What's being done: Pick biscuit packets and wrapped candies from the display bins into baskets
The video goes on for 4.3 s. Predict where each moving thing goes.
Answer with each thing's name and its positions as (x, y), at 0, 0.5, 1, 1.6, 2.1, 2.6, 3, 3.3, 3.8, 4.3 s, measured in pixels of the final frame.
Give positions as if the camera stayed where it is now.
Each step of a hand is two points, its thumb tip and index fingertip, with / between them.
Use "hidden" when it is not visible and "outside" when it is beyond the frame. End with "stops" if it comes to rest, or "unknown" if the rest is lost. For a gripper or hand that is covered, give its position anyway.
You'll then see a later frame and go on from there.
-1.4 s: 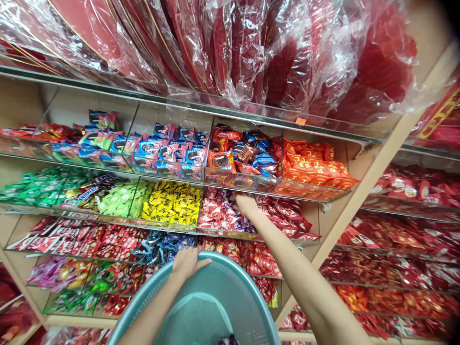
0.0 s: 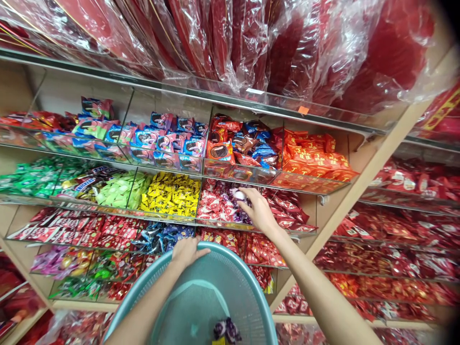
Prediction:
teal plastic mesh basket: (193, 308) (193, 316) (191, 312) (192, 302) (192, 295) (192, 296) (192, 295) (192, 294) (192, 298) (193, 311)
bunch of purple wrapped candies: (240, 196) (229, 279) (226, 308) (223, 304) stops
bunch of purple wrapped candies: hidden hidden hidden hidden hidden hidden hidden hidden (242, 191) (249, 217)
right hand: (240, 202)/(237, 189) (234, 289)/(226, 271) (239, 324)/(229, 304) (230, 200)/(229, 196) (225, 196)/(225, 194) (232, 190)/(232, 189) (224, 190)/(225, 186) (223, 189)/(224, 187) (235, 189)/(236, 188) (245, 221)/(247, 215)

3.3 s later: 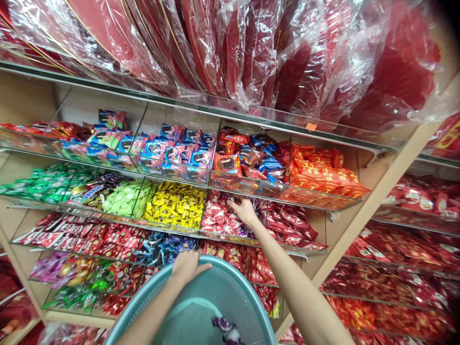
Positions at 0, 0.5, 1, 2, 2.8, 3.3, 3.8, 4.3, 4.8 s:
teal plastic mesh basket: (193, 314) (192, 318) (192, 335) (191, 337) (191, 332) (192, 319) (192, 320) (188, 325) (186, 328)
bunch of purple wrapped candies: hidden (248, 204) (256, 232) hidden outside stops
right hand: (229, 201)/(229, 198) (241, 201)/(242, 200) (252, 237)/(254, 230) unknown

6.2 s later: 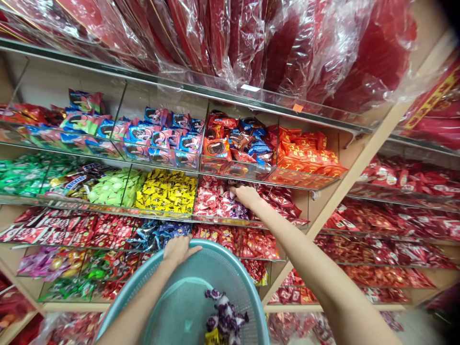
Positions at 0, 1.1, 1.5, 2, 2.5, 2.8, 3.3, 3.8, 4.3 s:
teal plastic mesh basket: (184, 306) (190, 303) (190, 311) (192, 314) (191, 311) (192, 310) (190, 311) (190, 305) (190, 299)
bunch of purple wrapped candies: (233, 193) (234, 189) (239, 191) (224, 312) (227, 310) (227, 310) (227, 310) hidden hidden
left hand: (201, 243)/(190, 242) (209, 240)/(197, 236) stops
right hand: (235, 194)/(230, 190) (238, 191)/(229, 183) (245, 205)/(232, 192) (232, 321)/(219, 310) (240, 290)/(230, 284) (234, 296)/(231, 293) (240, 282)/(233, 280) (210, 301)/(210, 298) (218, 259)/(218, 253)

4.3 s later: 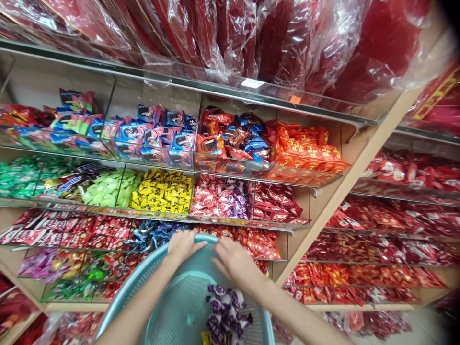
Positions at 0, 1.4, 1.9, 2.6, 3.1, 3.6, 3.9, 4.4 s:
teal plastic mesh basket: (187, 302) (187, 303) (187, 308) (188, 315) (187, 303) (187, 297) (187, 298) (187, 301)
bunch of purple wrapped candies: hidden (237, 197) (238, 197) (225, 285) (222, 317) stops
right hand: (215, 261)/(215, 255) (235, 209)/(235, 197) (239, 205)/(236, 195) (232, 298)/(218, 279) (226, 333)/(214, 316) (241, 219)/(238, 217) (243, 203)/(238, 204) (241, 203)/(237, 203)

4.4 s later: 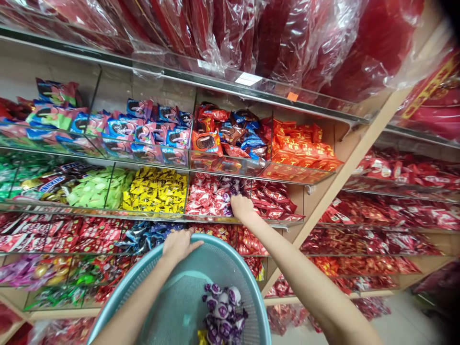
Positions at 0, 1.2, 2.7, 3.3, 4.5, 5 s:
bunch of purple wrapped candies: (234, 198) (240, 308) (235, 314) (235, 314) hidden hidden
red and white wrapped candy: hidden hidden (205, 198) (202, 233) (205, 282) (207, 283)
right hand: (237, 201)/(233, 202) (248, 322)/(235, 290) (205, 201)/(205, 194) (203, 238)/(201, 230) (208, 286)/(205, 281) (205, 199)/(199, 191)

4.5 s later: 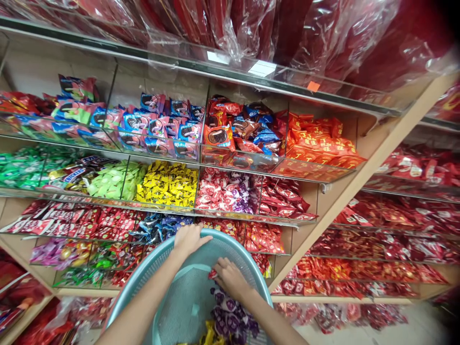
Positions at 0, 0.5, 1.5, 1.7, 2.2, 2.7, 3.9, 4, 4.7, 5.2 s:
red and white wrapped candy: hidden hidden (218, 243) (214, 244) (214, 244) (212, 246) (212, 245) (214, 244) (219, 261) (208, 282)
left hand: (213, 236)/(201, 231) (212, 236)/(201, 230) (208, 236)/(205, 228) (207, 232)/(205, 237) (208, 243)/(207, 243) (208, 245)/(206, 244) (209, 243)/(207, 244) (210, 243)/(208, 244) (208, 240)/(208, 241) (207, 240)/(207, 242)
right hand: (216, 278)/(213, 272) (215, 193)/(209, 185) (223, 237)/(214, 242) (215, 247)/(217, 242) (212, 249)/(214, 239) (218, 241)/(213, 245) unknown

